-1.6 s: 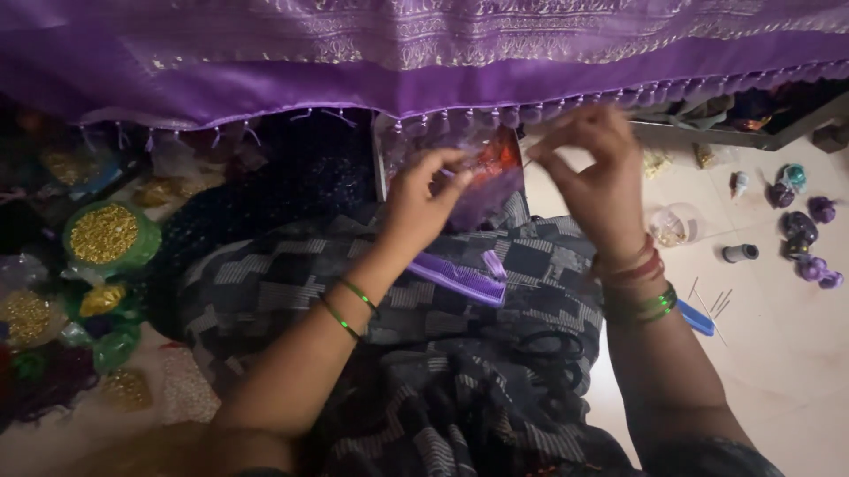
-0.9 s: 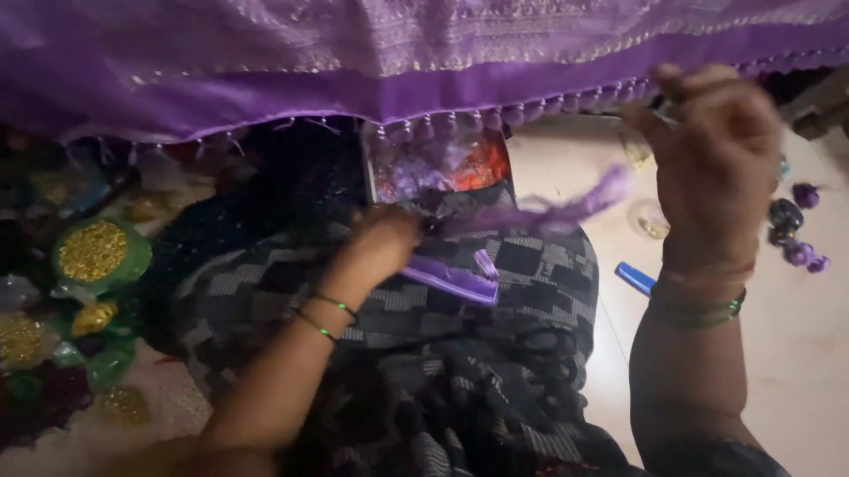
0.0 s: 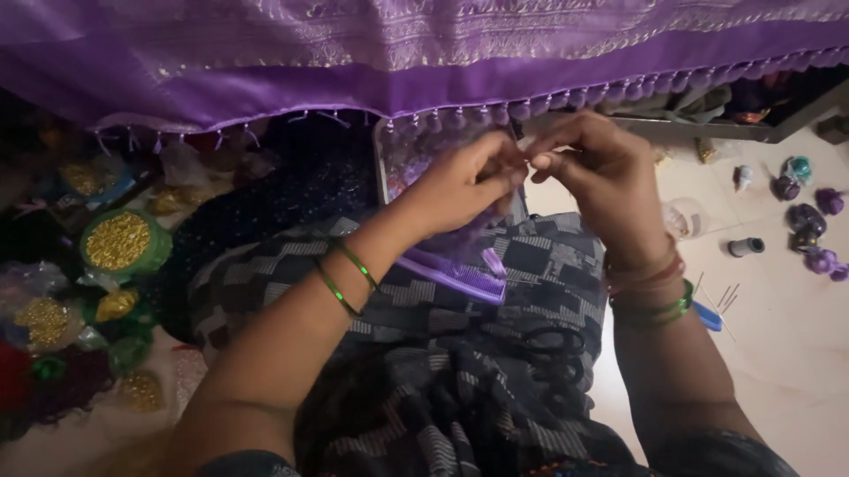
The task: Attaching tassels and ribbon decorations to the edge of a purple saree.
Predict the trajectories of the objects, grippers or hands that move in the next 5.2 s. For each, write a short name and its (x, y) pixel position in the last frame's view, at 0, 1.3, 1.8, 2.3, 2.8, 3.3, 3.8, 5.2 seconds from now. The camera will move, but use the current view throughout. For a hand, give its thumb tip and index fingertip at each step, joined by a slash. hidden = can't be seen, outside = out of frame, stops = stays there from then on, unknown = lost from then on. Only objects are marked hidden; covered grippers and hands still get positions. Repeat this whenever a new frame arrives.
purple plastic comb: (454, 276) (454, 276) (454, 276) (454, 276) (431, 262) (431, 250) (677, 202) (648, 219)
lilac silk thread bundle with needle: (478, 228) (497, 225) (485, 219) (471, 213) (384, 250) (340, 228) (495, 265) (559, 272)
left hand: (517, 180)/(522, 169) (481, 232)/(477, 189) (410, 245)/(411, 204) (353, 256)/(345, 215) (398, 204)/(405, 191) (337, 177)/(343, 167) (589, 201)/(586, 193) (531, 280)/(529, 287)
right hand: (538, 160)/(540, 153) (520, 187)/(520, 165) (565, 159)/(559, 155) (575, 156)/(568, 154) (449, 260)/(446, 237) (466, 269)/(461, 256) (653, 239)/(672, 207) (632, 262)/(623, 270)

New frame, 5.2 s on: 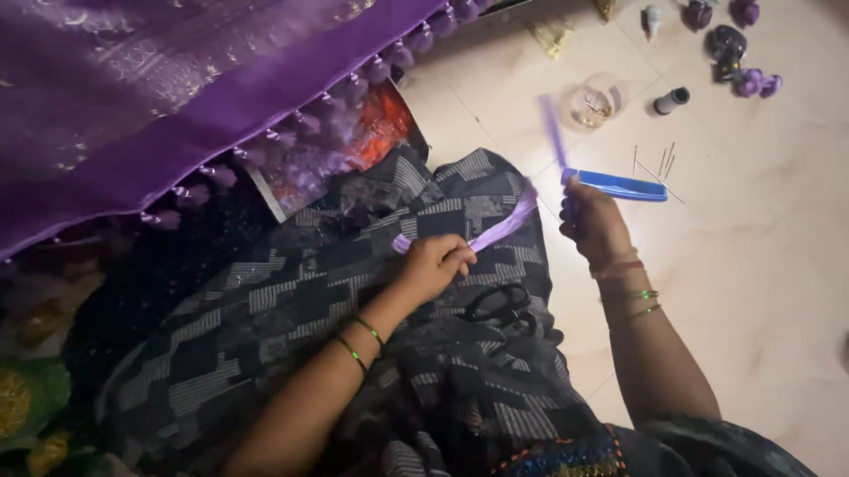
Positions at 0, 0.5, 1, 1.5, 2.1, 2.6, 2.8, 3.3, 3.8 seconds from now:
purple plastic comb: (558, 148) (507, 177) (566, 139) (565, 148) (527, 149) (549, 187) (456, 220) (611, 120) (534, 151)
lilac silk thread bundle with needle: (494, 232) (486, 229) (492, 217) (480, 235) (484, 224) (463, 222) (434, 242) (460, 204) (482, 216)
left hand: (468, 252)/(469, 259) (462, 245)/(462, 253) (444, 236)/(449, 243) (430, 244)/(433, 250) (436, 251)/(440, 256) (412, 241)/(417, 236) (434, 236)/(442, 231) (403, 231)/(411, 219) (447, 247)/(452, 255)
right hand: (564, 188)/(558, 198) (566, 190)/(563, 190) (572, 168)/(568, 182) (590, 197)/(590, 196) (552, 202)/(554, 197) (546, 220)/(531, 199) (484, 251)/(455, 241) (596, 165)/(589, 164) (551, 187)/(550, 188)

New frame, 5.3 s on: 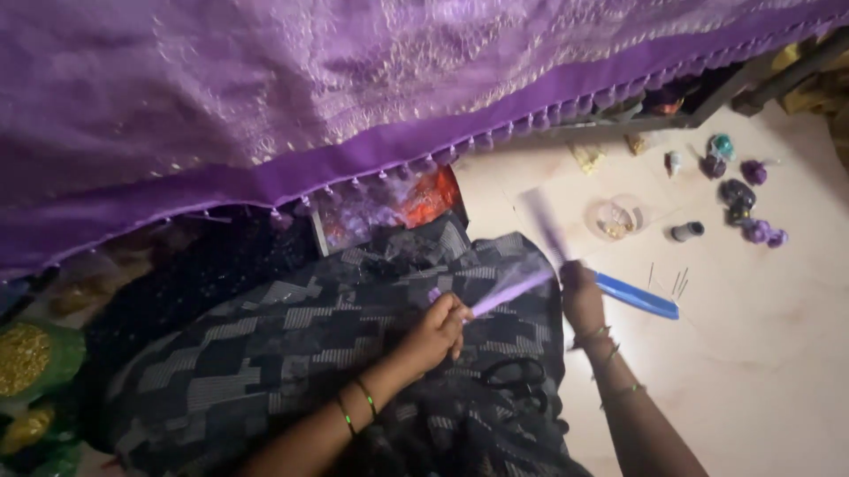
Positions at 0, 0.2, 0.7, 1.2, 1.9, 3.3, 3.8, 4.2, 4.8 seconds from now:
purple plastic comb: (547, 232) (517, 265) (530, 262) (495, 289) (433, 324) (361, 349) stops
lilac silk thread bundle with needle: (504, 294) (499, 289) (498, 287) (510, 288) (412, 305) (360, 243) (345, 258) (344, 278) hidden
purple embroidered saree: (332, 93) (332, 93) (332, 93) (332, 93) (332, 93) (239, 144) (211, 158) (231, 146) (203, 162)
left hand: (464, 311)/(467, 318) (461, 306)/(465, 312) (461, 307)/(465, 314) (457, 303)/(461, 309) (384, 305)/(387, 299) (345, 228)/(365, 230) (309, 230)/(325, 236) (317, 234)/(323, 225) (336, 259)/(338, 254)
right hand: (566, 276)/(561, 272) (561, 293)/(560, 284) (553, 310)/(553, 298) (557, 314)/(553, 293) (453, 310)/(442, 286) (521, 208)/(521, 210) (388, 271)/(387, 264) (372, 288)/(353, 276) (361, 265)/(331, 248)

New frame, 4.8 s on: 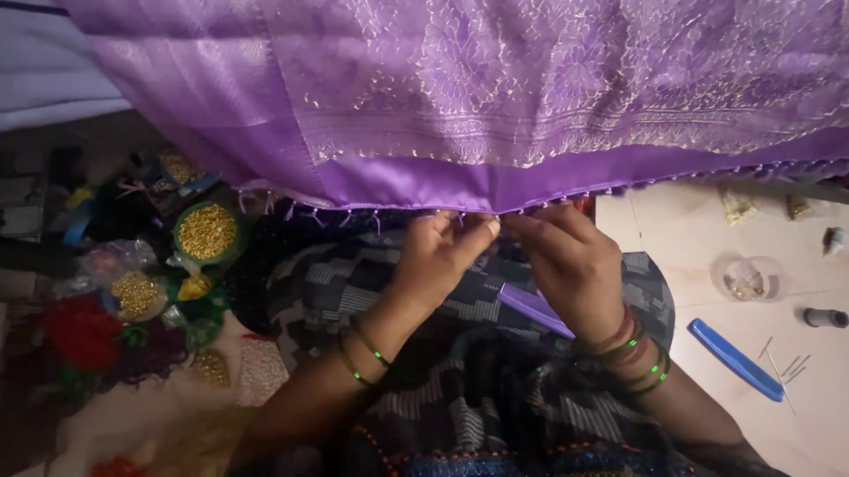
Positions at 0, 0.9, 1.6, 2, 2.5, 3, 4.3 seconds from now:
lilac silk thread bundle with needle: hidden hidden hidden (510, 234) (532, 240) hidden (627, 189)
purple embroidered saree: (491, 106) (490, 113) (492, 112) (499, 105) (507, 99) (503, 90) (488, 114)
left hand: (491, 225)/(492, 221) (493, 236)/(495, 235) (494, 237)/(499, 236) (495, 233)/(497, 220) (502, 224)/(522, 228) (500, 205)/(519, 220) (501, 220)/(512, 227)
right hand: (527, 237)/(513, 214) (532, 230)/(516, 214) (527, 232)/(513, 222) (539, 228)/(538, 224) (548, 211)/(560, 202) (556, 208)/(561, 203) outside

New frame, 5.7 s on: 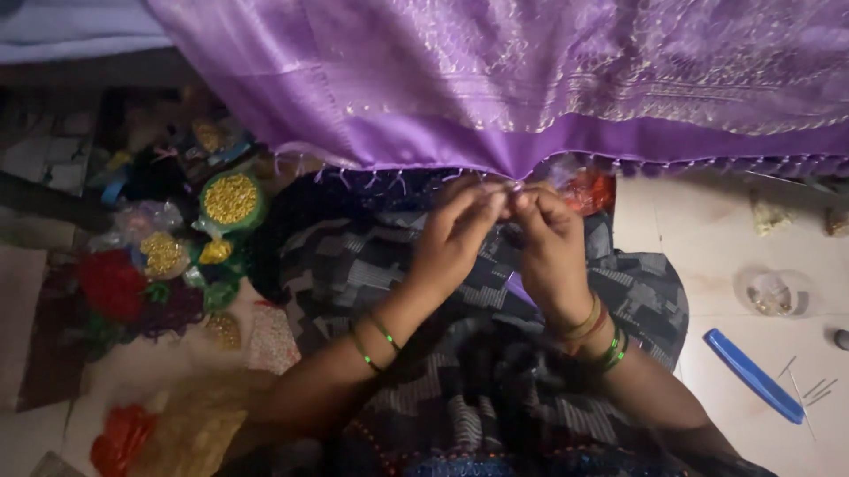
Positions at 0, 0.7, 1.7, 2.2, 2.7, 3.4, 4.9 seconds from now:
lilac silk thread bundle with needle: (515, 189) hidden (496, 205) (503, 203) (493, 200) hidden (495, 195)
purple embroidered saree: (517, 82) (534, 87) (507, 70) (520, 66) (530, 64) (503, 81) (497, 62)
left hand: (491, 197)/(498, 187) (498, 209)/(497, 197) (489, 191)/(501, 189) (492, 190)/(499, 188) (478, 180)/(491, 180) (501, 198)/(516, 194) (481, 193)/(486, 179)
right hand: (516, 199)/(504, 211) (510, 192)/(500, 201) outside outside (571, 237)/(564, 236) (489, 257)/(474, 202) (475, 168)/(459, 152)

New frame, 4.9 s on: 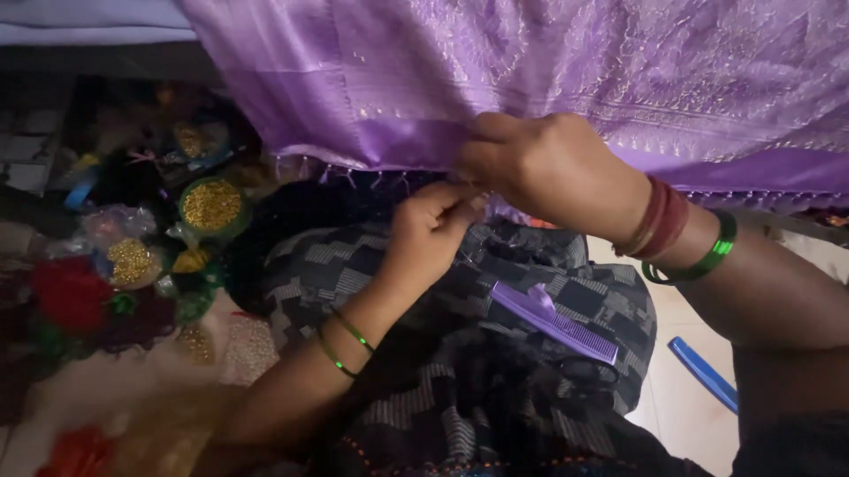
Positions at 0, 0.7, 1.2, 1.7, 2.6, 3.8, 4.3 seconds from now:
lilac silk thread bundle with needle: (496, 207) (475, 239) (450, 219) (488, 203) (484, 206) (488, 207) (479, 220)
purple embroidered saree: (504, 82) (508, 100) (523, 85) (540, 74) (532, 82) (540, 86) (507, 101)
left hand: (480, 205)/(485, 192) (484, 219)/(488, 213) (479, 217)/(474, 205) (471, 211)/(468, 203) (476, 210)/(475, 202) (476, 217)/(479, 204) (468, 197)/(465, 199)
right hand: (481, 179)/(467, 164) (502, 224)/(506, 207) (522, 228)/(487, 205) (496, 197)/(494, 168) (501, 233)/(497, 214) (498, 210)/(497, 206) (500, 212)/(494, 211)

